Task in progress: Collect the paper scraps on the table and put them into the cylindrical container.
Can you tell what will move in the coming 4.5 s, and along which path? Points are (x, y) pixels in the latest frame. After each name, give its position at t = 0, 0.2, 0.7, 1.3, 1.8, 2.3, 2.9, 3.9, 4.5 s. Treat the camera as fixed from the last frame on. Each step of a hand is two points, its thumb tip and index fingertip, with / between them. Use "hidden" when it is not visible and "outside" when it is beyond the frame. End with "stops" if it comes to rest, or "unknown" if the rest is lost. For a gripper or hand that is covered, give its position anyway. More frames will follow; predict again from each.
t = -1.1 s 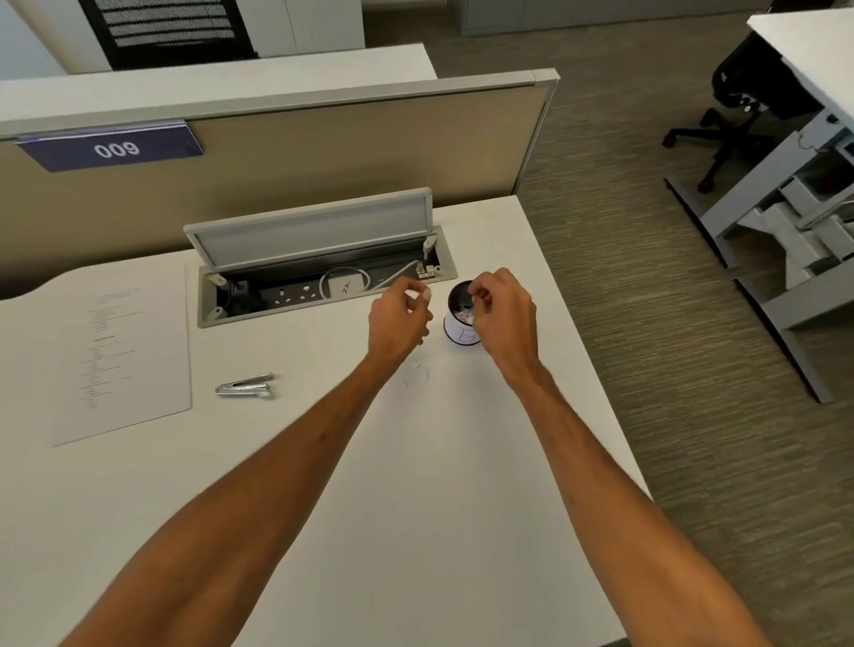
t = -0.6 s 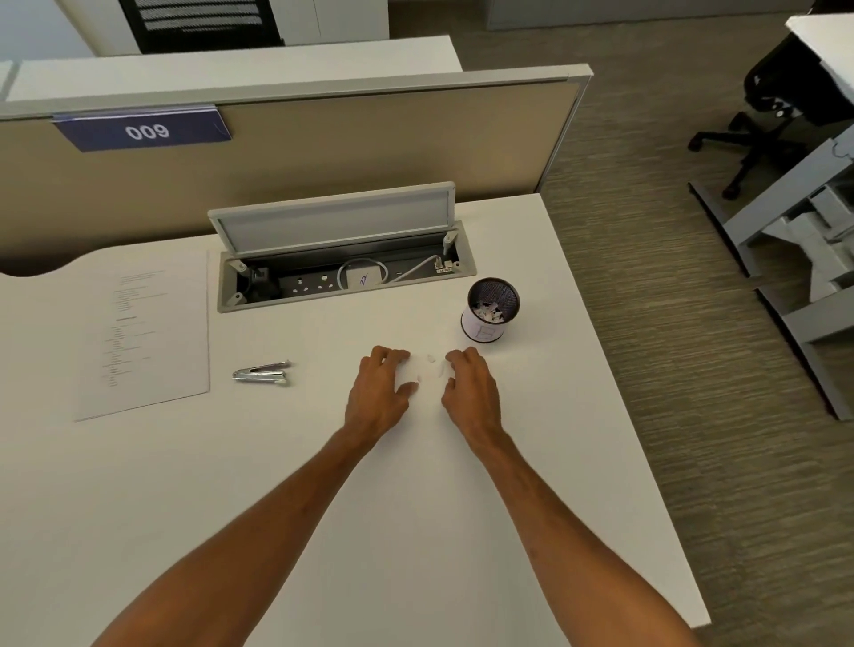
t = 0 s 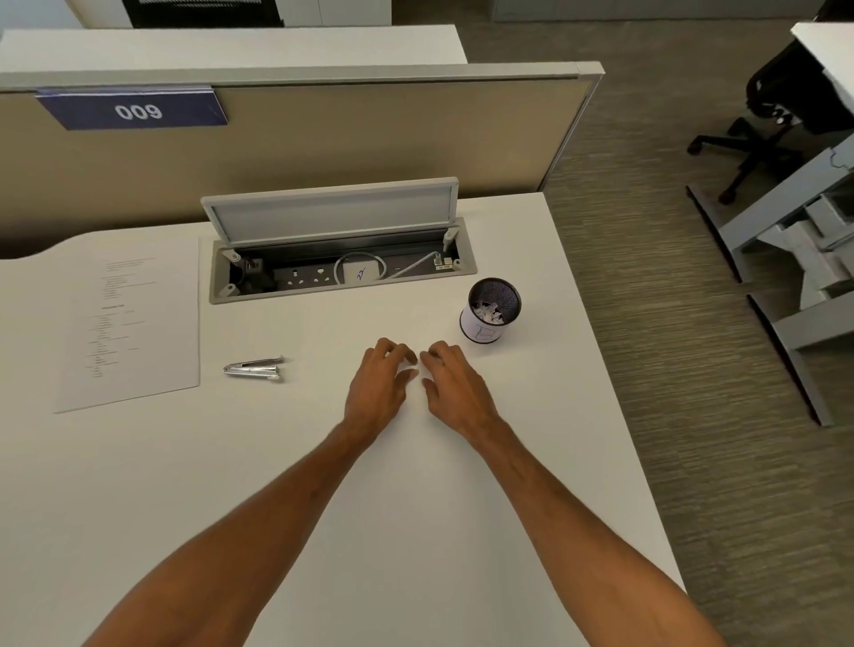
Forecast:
small white paper scraps: (419, 367) (419, 369) (439, 354) (494, 282) (494, 290) (489, 314) (489, 314) (489, 314) hidden
left hand: (413, 368)/(410, 360) (408, 370)/(408, 370) (393, 354)/(398, 355) (479, 272)/(477, 273) (484, 284)/(483, 285) (470, 290)/(476, 287) (375, 369)/(390, 353) (379, 394)/(392, 369) (416, 361)/(429, 338)
right hand: (430, 381)/(426, 362) (441, 389)/(431, 379) (447, 362)/(440, 356) (512, 285)/(507, 281) (512, 289)/(506, 286) (512, 299)/(508, 293) (422, 374)/(422, 376) (430, 382)/(425, 382) (456, 329)/(468, 327)

